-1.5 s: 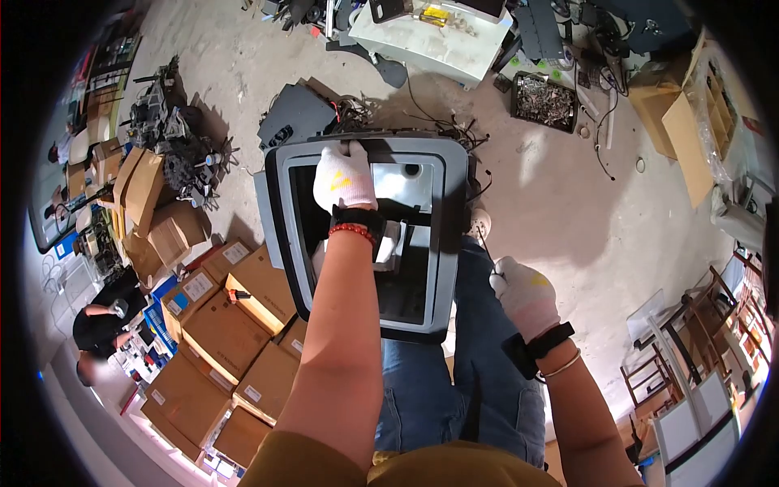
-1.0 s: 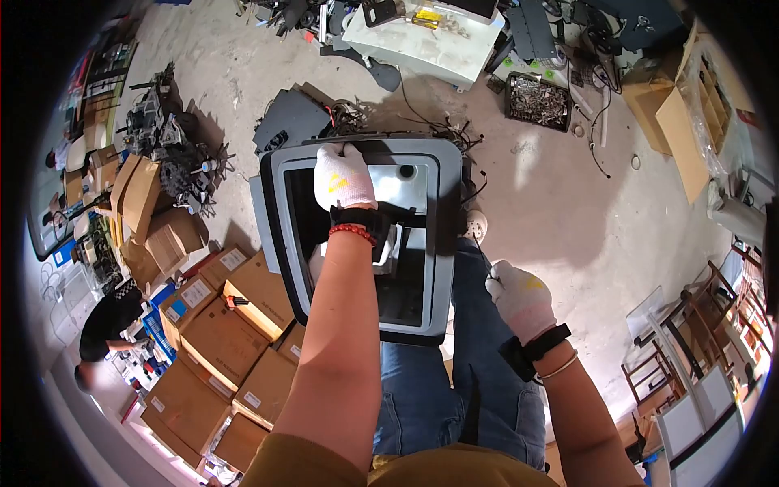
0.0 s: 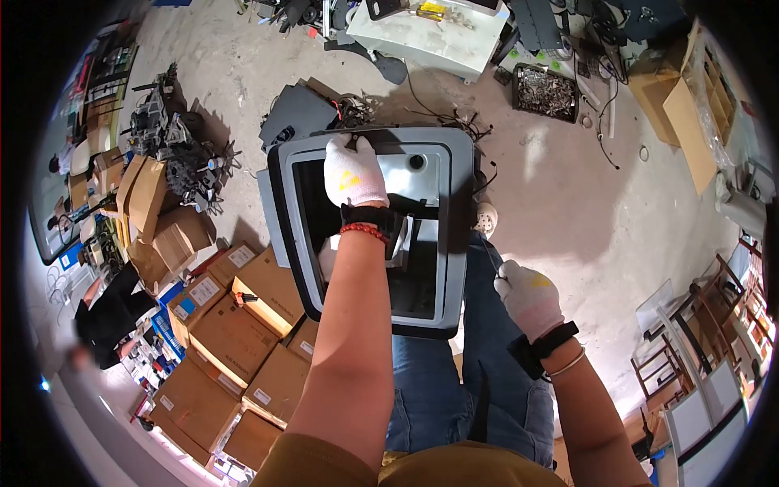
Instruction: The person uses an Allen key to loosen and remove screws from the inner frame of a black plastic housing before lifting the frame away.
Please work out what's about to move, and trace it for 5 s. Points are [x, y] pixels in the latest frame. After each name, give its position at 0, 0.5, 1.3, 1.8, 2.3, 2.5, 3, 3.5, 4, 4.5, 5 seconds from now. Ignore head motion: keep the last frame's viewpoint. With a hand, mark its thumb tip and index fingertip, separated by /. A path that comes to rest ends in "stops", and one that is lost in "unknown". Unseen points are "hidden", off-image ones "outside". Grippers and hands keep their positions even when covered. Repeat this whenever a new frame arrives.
black L-shaped Allen key: [492, 258] [494, 261] [495, 262] [516, 278] [565, 296] [555, 301] [507, 352] [425, 368] [388, 328] [389, 321] [383, 320]
left hand: [361, 134]/[354, 143] [356, 130]/[350, 140] [359, 133]/[351, 141] [449, 180]/[447, 171] [564, 156]/[560, 158] [474, 315]/[476, 304] [338, 383]/[342, 381] [327, 384]/[331, 383] [385, 374]/[384, 366] [401, 373]/[400, 366] [414, 387]/[413, 381]
right hand: [497, 280]/[505, 276] [500, 284]/[506, 278] [501, 283]/[508, 280] [518, 301]/[524, 297] [563, 324]/[569, 323] [550, 330]/[556, 330] [499, 376]/[502, 373] [429, 377]/[434, 372] [405, 335]/[407, 330] [405, 326]/[410, 323] [399, 314]/[398, 311]

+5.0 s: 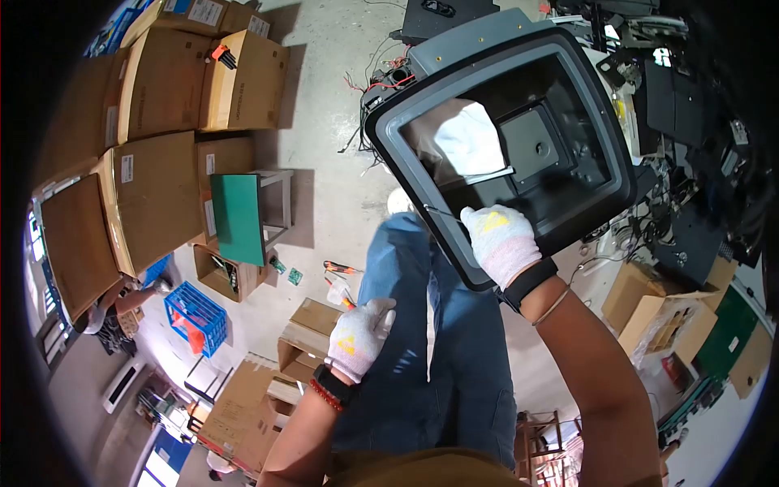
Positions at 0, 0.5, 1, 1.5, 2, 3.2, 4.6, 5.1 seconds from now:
black L-shaped Allen key: [444, 214] [439, 198] [438, 197] [398, 179] [430, 180] [431, 190] [446, 209] [446, 199]
left hand: [391, 314]/[390, 305] [367, 299]/[366, 290] [425, 316]/[420, 309] [466, 351]/[462, 345] [455, 380]/[453, 375] [449, 369]/[450, 364] stops
right hand: [478, 227]/[476, 224] [455, 182]/[460, 178] [466, 170]/[466, 165] [412, 158]/[413, 153] [444, 143]/[432, 150] [443, 159]/[437, 161] [464, 221]/[472, 221] [467, 209]/[475, 203]

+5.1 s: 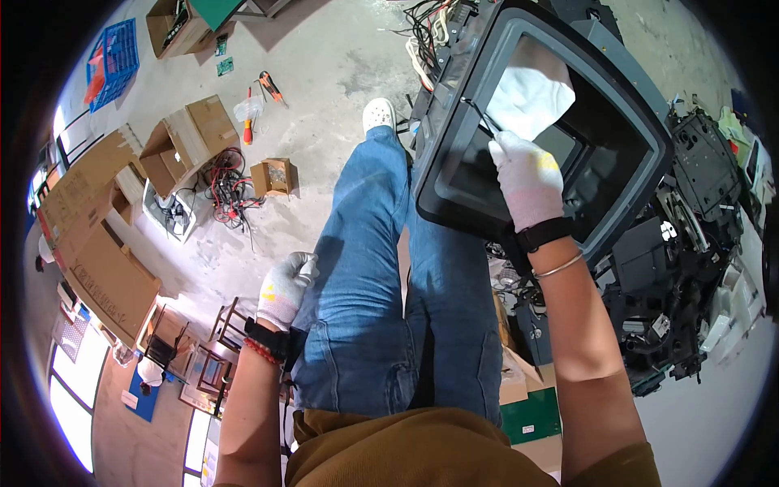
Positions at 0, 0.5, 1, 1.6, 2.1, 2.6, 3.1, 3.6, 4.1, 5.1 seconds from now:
black L-shaped Allen key: [481, 117] [473, 118] [472, 121] [481, 116] [486, 114] [485, 100] [488, 123] [470, 118] [468, 106] [465, 104]
left hand: [311, 268]/[316, 259] [311, 268]/[314, 263] [314, 272]/[320, 262] [315, 268]/[319, 262] [316, 271]/[319, 264] [314, 276]/[318, 267] [322, 263]/[326, 251] [441, 180]/[460, 134] [455, 162]/[483, 111] [454, 151]/[467, 107]
right hand: [491, 144]/[497, 146] [488, 145]/[495, 150] [486, 151]/[490, 164] [501, 140]/[507, 139] [518, 133]/[514, 123] [520, 87]/[518, 84] [513, 146]/[516, 138] [474, 146]/[475, 156] [474, 147]/[474, 149] [475, 151]/[479, 154]

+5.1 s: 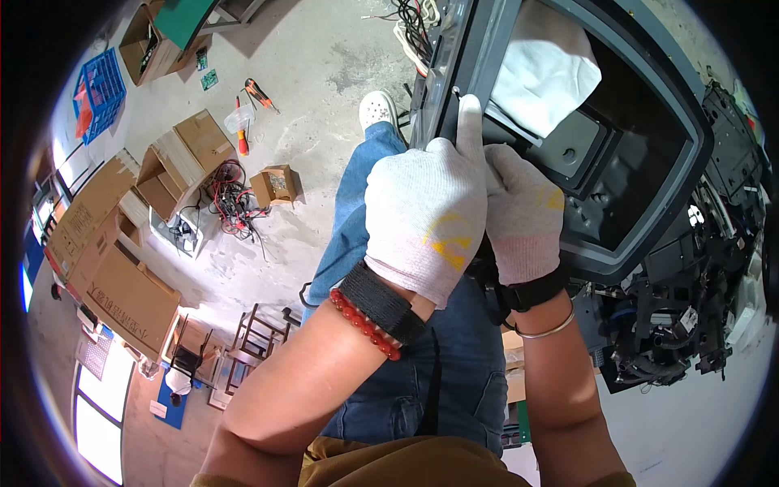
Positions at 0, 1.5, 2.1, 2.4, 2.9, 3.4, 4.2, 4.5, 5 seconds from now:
black L-shaped Allen key: [460, 96] hidden [480, 122] [474, 121] [473, 121] [473, 121] [497, 97] [489, 78] [484, 120]
left hand: [450, 165]/[462, 103] [503, 176]/[491, 154] [455, 167]/[461, 144] [440, 159]/[449, 128] [426, 157]/[438, 120] [418, 158]/[436, 117] [427, 141]/[458, 85] [420, 136]/[455, 97] [499, 148]/[494, 146]
right hand: [479, 160]/[486, 162] [505, 185]/[507, 188] [486, 167]/[488, 169] [486, 167]/[487, 165] [484, 160]/[494, 165] [482, 158]/[494, 167] [548, 114]/[542, 103] [554, 71]/[536, 54] [506, 157]/[510, 155]

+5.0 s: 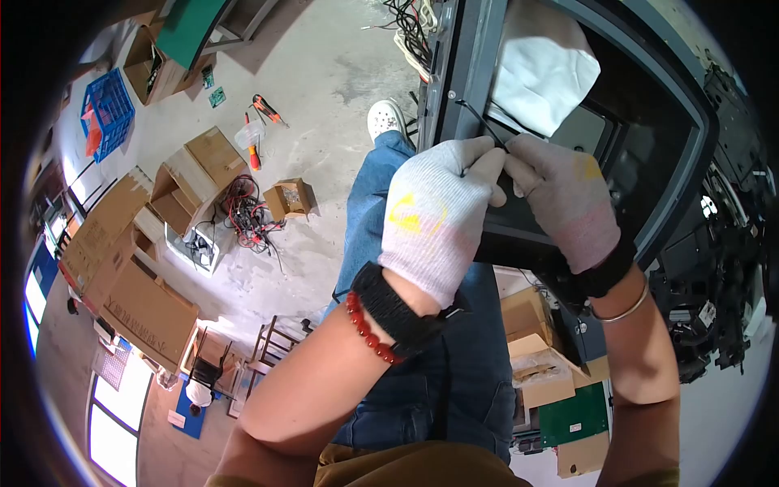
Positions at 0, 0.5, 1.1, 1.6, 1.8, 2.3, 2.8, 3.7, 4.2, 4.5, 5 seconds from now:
black L-shaped Allen key: [483, 123] [481, 117] [488, 122] [489, 116] [487, 113] [479, 74] [470, 78] [457, 69] [494, 76] [482, 125] [476, 130]
left hand: [498, 150]/[495, 149] [489, 156]/[485, 139] [470, 149]/[469, 108] [438, 150]/[457, 99] [436, 147]/[454, 95] [445, 136]/[455, 97] [417, 171]/[432, 131] [416, 161]/[429, 127] [419, 161]/[429, 126] [437, 178]/[454, 129] [439, 176]/[457, 117]
right hand: [508, 159]/[513, 157] [505, 156]/[514, 152] [513, 156]/[512, 147] [524, 144]/[532, 140] [526, 141]/[533, 137] [533, 59]/[523, 52] [527, 70]/[509, 57] [475, 21]/[463, 10] [545, 95]/[547, 81] [509, 164]/[520, 159] [500, 166]/[511, 165]

